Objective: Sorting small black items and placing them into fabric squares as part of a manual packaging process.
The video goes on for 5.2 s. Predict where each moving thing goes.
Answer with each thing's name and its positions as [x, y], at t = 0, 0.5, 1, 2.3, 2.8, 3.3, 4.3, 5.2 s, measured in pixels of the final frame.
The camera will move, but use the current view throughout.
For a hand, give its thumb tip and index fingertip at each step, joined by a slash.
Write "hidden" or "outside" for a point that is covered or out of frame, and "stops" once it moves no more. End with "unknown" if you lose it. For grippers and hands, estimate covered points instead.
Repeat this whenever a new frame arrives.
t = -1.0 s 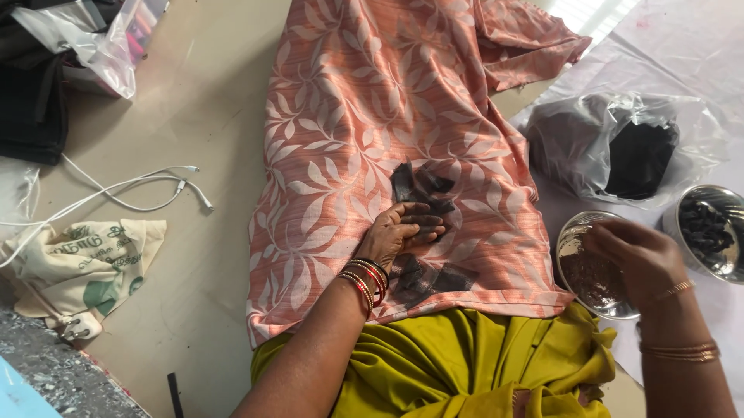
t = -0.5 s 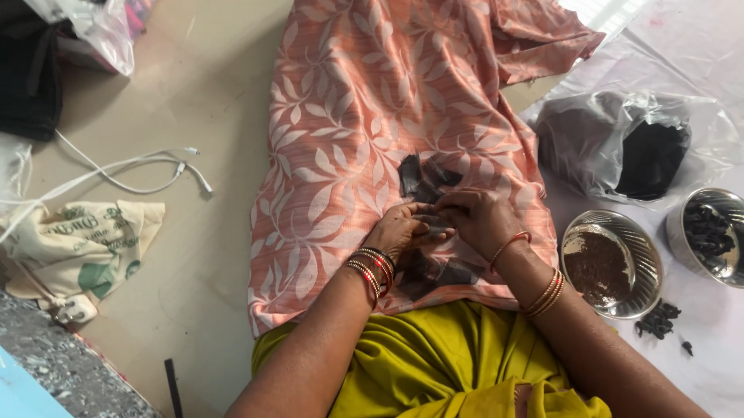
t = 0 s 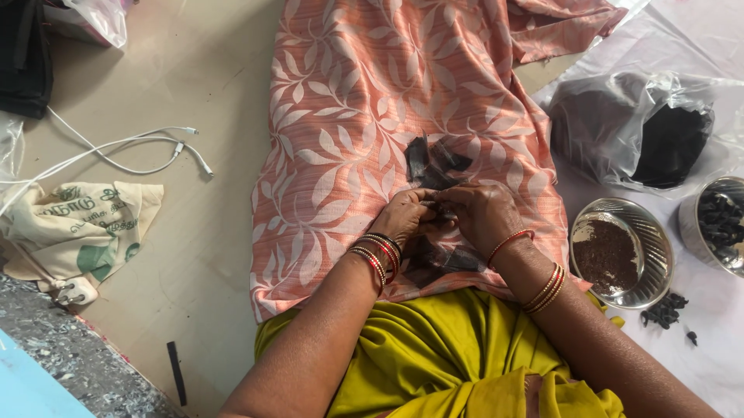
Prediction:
left hand: [437, 216]/[451, 201] [435, 216]/[447, 199] [430, 216]/[444, 201] [430, 216]/[444, 202] [431, 216]/[444, 203] [432, 218]/[438, 203] [428, 206]/[424, 199] [434, 219]/[437, 214]
right hand: [451, 201]/[441, 195] [490, 198]/[486, 186] [611, 229]/[611, 214] [462, 221]/[459, 193] [462, 224]/[458, 211] [461, 224]/[456, 216] [457, 219]/[453, 201] [452, 221]/[451, 206]

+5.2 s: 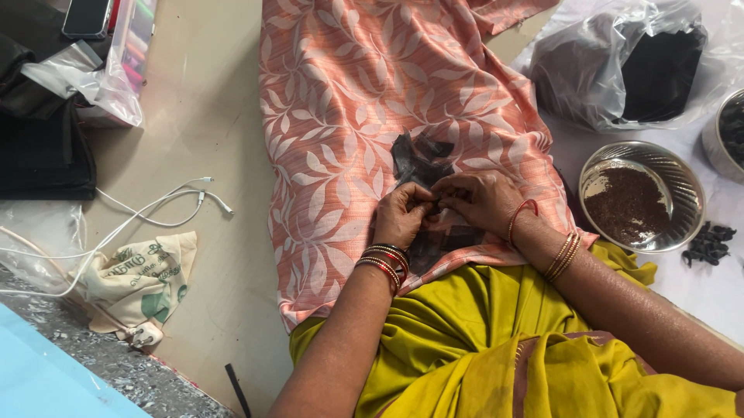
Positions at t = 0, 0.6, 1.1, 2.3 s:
small black fabric square: [436, 203] [430, 199] [430, 203] [420, 190]
left hand: [431, 204]/[433, 199] [422, 206]/[422, 193] [427, 205]/[425, 200] [424, 202]/[406, 175]

